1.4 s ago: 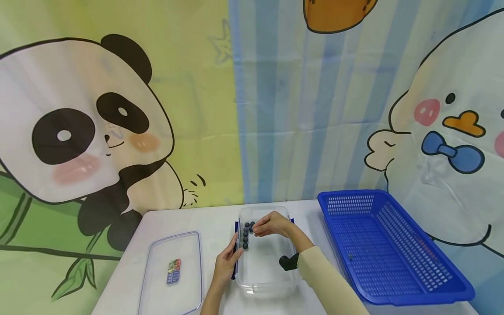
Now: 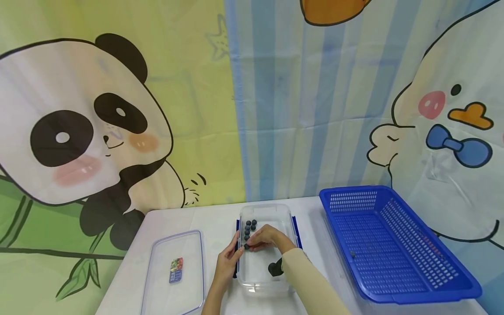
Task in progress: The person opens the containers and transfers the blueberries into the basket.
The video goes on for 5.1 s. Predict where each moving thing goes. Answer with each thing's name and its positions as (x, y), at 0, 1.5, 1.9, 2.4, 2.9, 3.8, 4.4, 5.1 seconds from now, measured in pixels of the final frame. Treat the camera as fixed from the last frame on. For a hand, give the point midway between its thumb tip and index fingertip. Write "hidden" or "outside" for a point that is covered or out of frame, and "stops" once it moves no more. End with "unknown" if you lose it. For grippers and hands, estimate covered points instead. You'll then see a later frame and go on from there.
blueberry: (247, 247) (275, 228) (309, 225) (353, 224) (355, 240) (356, 243) hidden hidden
right hand: (246, 245) (274, 227) (307, 224) (353, 226) (356, 241) (357, 243) (348, 224) (282, 218)

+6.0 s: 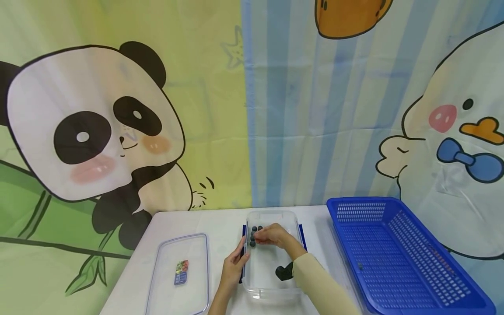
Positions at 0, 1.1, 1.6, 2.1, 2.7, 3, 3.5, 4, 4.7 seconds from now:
blueberry: (253, 244) (252, 246) (252, 247) (253, 246) (262, 236) (286, 219) (339, 215) (361, 232) (359, 249)
right hand: (253, 237) (251, 246) (251, 247) (251, 246) (261, 234) (286, 220) (339, 218) (362, 236) (362, 249)

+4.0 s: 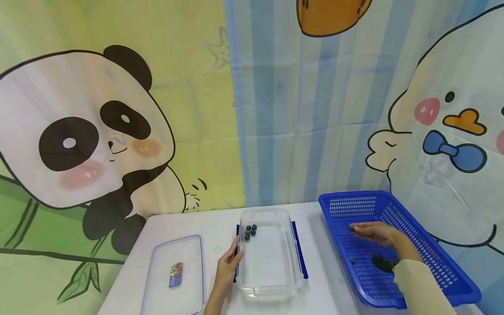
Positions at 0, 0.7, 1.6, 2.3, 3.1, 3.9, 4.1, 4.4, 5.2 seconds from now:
blueberry: (352, 227) (351, 243) hidden hidden hidden hidden hidden hidden hidden
blueberry: (253, 232) (253, 232) (253, 232) (253, 232) (253, 232) (252, 233) (251, 233) (252, 233) (262, 217)
right hand: (353, 230) (354, 243) (304, 208) (253, 221) (254, 229) (251, 233) (251, 233) (251, 233) (262, 218)

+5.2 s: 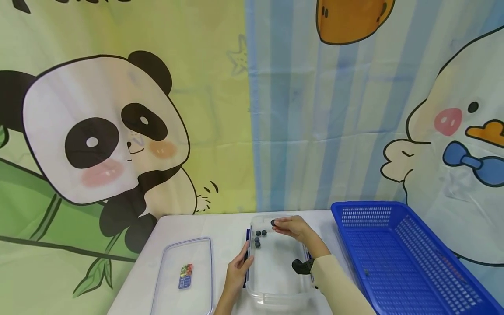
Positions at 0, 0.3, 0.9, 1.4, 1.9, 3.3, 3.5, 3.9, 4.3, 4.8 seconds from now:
blueberry: (273, 222) (294, 215) (359, 224) (362, 247) (362, 249) hidden hidden hidden hidden hidden
right hand: (273, 223) (296, 217) (359, 226) (364, 249) (364, 252) (287, 224) (271, 230) (258, 239) (259, 244) (255, 247)

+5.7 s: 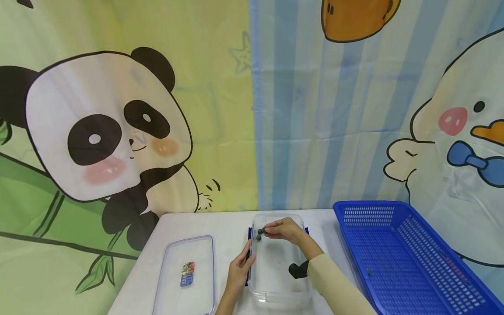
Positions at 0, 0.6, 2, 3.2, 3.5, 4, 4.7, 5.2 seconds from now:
blueberry: (264, 231) (307, 218) hidden hidden hidden hidden hidden hidden
right hand: (265, 230) (309, 219) (359, 235) (261, 229) (261, 235) (262, 238) (258, 241) (258, 232)

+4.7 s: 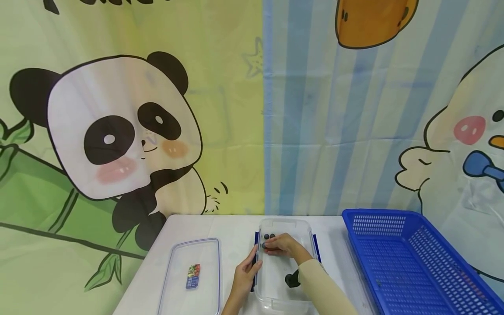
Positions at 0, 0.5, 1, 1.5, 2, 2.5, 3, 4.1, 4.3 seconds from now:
blueberry: (265, 245) (265, 238) (309, 215) (366, 227) (370, 246) (370, 249) (368, 256) hidden hidden
right hand: (263, 246) (264, 237) (311, 216) (368, 229) (372, 249) (372, 251) (372, 248) (273, 225) (269, 227)

